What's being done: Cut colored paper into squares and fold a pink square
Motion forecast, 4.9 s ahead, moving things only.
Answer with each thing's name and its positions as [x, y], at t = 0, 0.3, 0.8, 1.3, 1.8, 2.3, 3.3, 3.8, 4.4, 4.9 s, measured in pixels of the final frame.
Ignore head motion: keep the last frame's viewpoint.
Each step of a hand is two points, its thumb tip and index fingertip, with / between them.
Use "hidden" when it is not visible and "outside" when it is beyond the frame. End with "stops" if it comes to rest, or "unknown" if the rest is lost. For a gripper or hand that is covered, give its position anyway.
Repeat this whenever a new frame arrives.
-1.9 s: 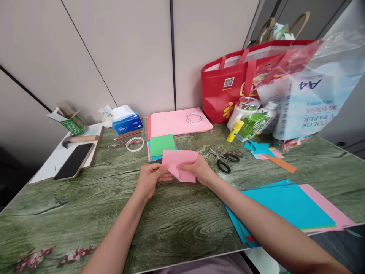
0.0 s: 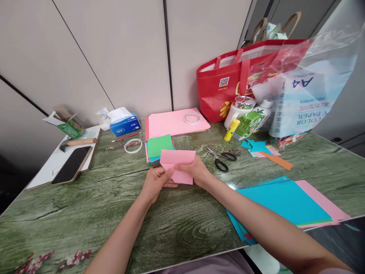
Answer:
pink paper square: [179, 165] [178, 165] [176, 163] [172, 158] [170, 156] [170, 159] [173, 154] [166, 157] stops
left hand: [176, 172]/[177, 176] [172, 168]/[175, 174] [171, 170]/[169, 171] [174, 170]/[171, 169] [171, 169]/[167, 168] [173, 175]/[172, 174] [170, 166]/[173, 170] [160, 161]/[161, 165] [163, 162]/[163, 158] [164, 163]/[164, 158]
right hand: [176, 167]/[176, 158] [175, 168]/[175, 158] [176, 168]/[178, 151] [174, 171]/[177, 154] [179, 167]/[180, 151] [174, 170]/[177, 154] [175, 165]/[176, 158] [179, 162]/[177, 159] [171, 179]/[167, 171] [171, 178]/[170, 175]

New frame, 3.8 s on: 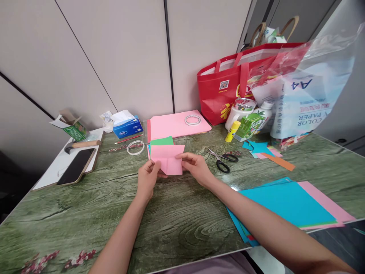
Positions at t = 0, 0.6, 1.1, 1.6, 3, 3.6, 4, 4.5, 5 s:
pink paper square: [168, 158] [167, 160] [168, 160] [172, 158] [174, 158] [176, 157] [175, 156] [171, 155] [171, 156]
left hand: [162, 162]/[163, 166] [165, 163]/[165, 159] [166, 164]/[166, 159] [171, 168]/[172, 160] [176, 174]/[176, 169] [172, 167]/[177, 172] [177, 174]/[178, 171] [174, 169]/[175, 169] [174, 168]/[176, 168]
right hand: [181, 163]/[178, 160] [173, 180]/[169, 172] [173, 179]/[173, 176] [175, 168]/[177, 166] [176, 169]/[172, 163] [177, 168]/[174, 161] [176, 167]/[173, 161] [176, 167]/[177, 162] [177, 165]/[178, 157]

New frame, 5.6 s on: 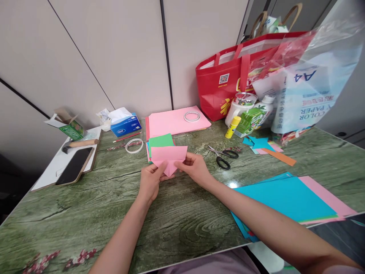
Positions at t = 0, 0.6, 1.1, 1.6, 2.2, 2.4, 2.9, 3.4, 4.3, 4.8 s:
left hand: [169, 163]/[170, 163] [171, 166]/[170, 164] [171, 165]/[168, 164] [168, 165]/[166, 162] [169, 166]/[166, 163] [169, 166]/[166, 162] [170, 166]/[168, 163] [170, 165]/[167, 162] [170, 166]/[167, 162] [176, 169]/[174, 169]
right hand: [175, 164]/[174, 161] [175, 165]/[175, 163] [175, 167]/[173, 161] [176, 166]/[176, 158] [175, 168]/[174, 163] [175, 168]/[176, 164] [173, 171]/[172, 165] [170, 175]/[170, 165] [172, 178]/[171, 166] [173, 172]/[173, 165]

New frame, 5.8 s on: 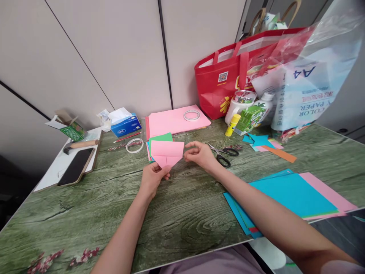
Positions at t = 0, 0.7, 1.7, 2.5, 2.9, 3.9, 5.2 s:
pink paper square: [167, 154] [170, 158] [174, 157] [177, 159] [177, 160] [179, 167] [179, 168]
left hand: [172, 167]/[169, 169] [161, 159]/[160, 161] [169, 163]/[169, 158] [171, 164]/[170, 157] [169, 163]/[171, 157] [169, 164]/[168, 163] [169, 163]/[168, 164]
right hand: [185, 156]/[186, 148] [178, 167]/[179, 145] [175, 166]/[179, 149] [173, 172]/[179, 161] [175, 165]/[180, 159] [174, 170]/[172, 162] [174, 170]/[173, 164]

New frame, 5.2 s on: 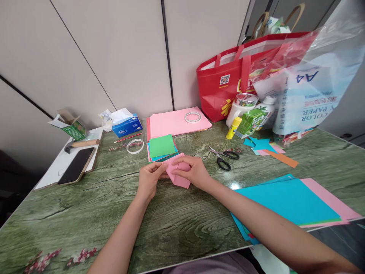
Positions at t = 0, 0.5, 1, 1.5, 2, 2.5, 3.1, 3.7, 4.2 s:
left hand: [169, 165]/[168, 166] [170, 166]/[168, 167] [170, 166]/[168, 167] [176, 172]/[175, 171] [175, 171]/[173, 173] [174, 172]/[170, 176] [172, 169]/[170, 174] [168, 163]/[170, 174] [178, 170]/[175, 181]
right hand: [174, 172]/[173, 166] [173, 173]/[173, 166] [174, 167]/[172, 168] [177, 165]/[176, 163] [177, 166]/[177, 162] [174, 169]/[174, 168] [175, 170]/[174, 169] [175, 169]/[175, 168] [178, 165]/[177, 162]

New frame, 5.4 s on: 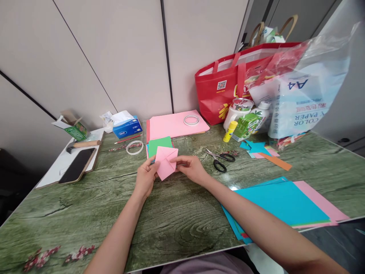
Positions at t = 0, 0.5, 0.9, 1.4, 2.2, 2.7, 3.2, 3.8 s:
pink paper square: [166, 161] [164, 156] [166, 153] [166, 155] [167, 156] [166, 158] stops

